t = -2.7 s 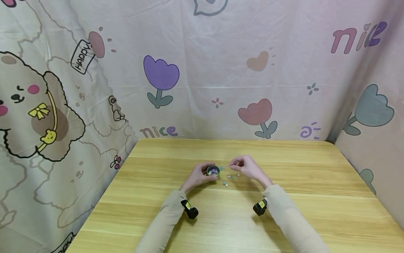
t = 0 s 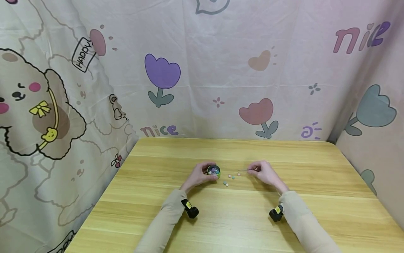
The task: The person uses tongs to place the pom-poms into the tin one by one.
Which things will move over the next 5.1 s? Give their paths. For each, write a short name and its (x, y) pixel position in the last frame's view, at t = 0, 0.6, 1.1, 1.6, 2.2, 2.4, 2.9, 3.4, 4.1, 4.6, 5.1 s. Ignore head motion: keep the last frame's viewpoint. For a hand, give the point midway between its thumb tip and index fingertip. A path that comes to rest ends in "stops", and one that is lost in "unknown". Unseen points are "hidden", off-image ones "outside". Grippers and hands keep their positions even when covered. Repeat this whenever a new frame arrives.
metal tweezers: (247, 171) (247, 172) (247, 172) (247, 172) (247, 172) (247, 171) (244, 170) (241, 169) (235, 167) (231, 167) (227, 167)
pale pink pom-pom: (239, 174) (239, 174) (239, 174) (239, 173) (239, 173) (238, 173) (235, 172) (232, 169) (226, 168) (222, 168) (218, 168)
right hand: (245, 173) (246, 175) (246, 175) (246, 176) (246, 175) (245, 175) (243, 173) (240, 171) (233, 170) (228, 169) (224, 169)

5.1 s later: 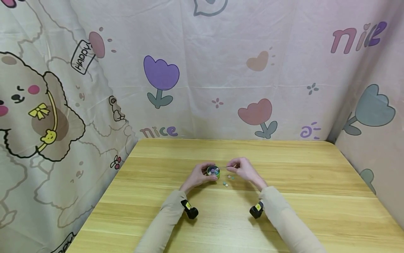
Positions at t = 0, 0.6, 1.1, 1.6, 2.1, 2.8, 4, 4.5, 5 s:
metal tweezers: (226, 167) (224, 166) (224, 166) (229, 169) (238, 173) (240, 174) stops
right hand: (224, 170) (222, 170) (222, 170) (227, 171) (237, 176) (239, 178) stops

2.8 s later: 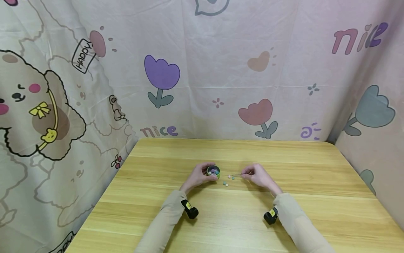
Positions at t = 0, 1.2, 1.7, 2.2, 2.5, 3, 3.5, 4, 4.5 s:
metal tweezers: (241, 174) (243, 176) (244, 176) (243, 176) (243, 175) (241, 174) (238, 173) (235, 171) (230, 169)
mint green pom-pom: (234, 178) (236, 178) (237, 178) (236, 177) (235, 176) (233, 175) (231, 173) (228, 171) (223, 169)
right hand: (239, 178) (242, 180) (242, 179) (241, 179) (241, 178) (240, 177) (237, 176) (233, 173) (228, 171)

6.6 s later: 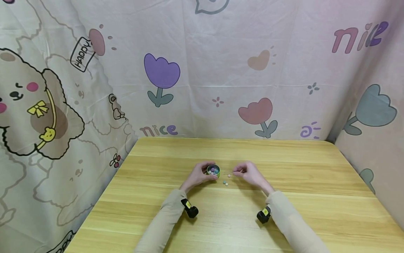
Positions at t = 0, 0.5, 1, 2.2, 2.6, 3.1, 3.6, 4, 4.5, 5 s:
metal tweezers: (233, 171) (236, 177) (235, 179) (234, 180) (234, 178) (233, 176) (232, 172) (230, 169) (227, 167) (225, 167)
white pom-pom: (227, 183) (227, 183) (227, 183) (225, 183) (225, 182) (224, 178) (223, 173) (221, 170) (218, 168) (216, 168)
right hand: (230, 175) (234, 181) (233, 183) (232, 184) (232, 183) (232, 179) (231, 175) (229, 172) (225, 170) (223, 169)

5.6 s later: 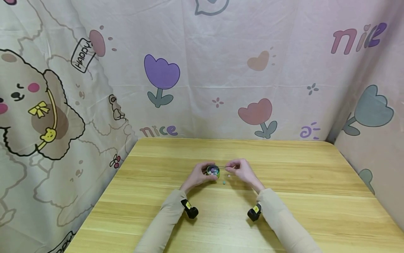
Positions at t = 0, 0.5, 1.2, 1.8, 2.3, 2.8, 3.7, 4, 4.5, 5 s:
metal tweezers: (225, 167) (230, 168) (238, 170) (240, 170) (238, 172) stops
right hand: (223, 170) (228, 171) (237, 173) (238, 174) (237, 176) stops

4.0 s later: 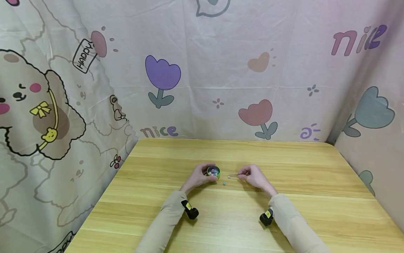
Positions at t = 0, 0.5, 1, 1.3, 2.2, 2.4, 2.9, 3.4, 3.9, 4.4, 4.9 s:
metal tweezers: (237, 175) (237, 174) (237, 174) (236, 173) (233, 171) (232, 170) (229, 168) (227, 167) (225, 167) (226, 168) (233, 173)
cream pom-pom: (229, 176) (229, 177) (229, 176) (228, 174) (225, 171) (223, 171) (221, 169) (218, 168) (216, 169) hidden hidden
right hand: (236, 178) (236, 178) (236, 178) (235, 176) (232, 174) (230, 173) (227, 171) (225, 170) (223, 170) (224, 170) (230, 176)

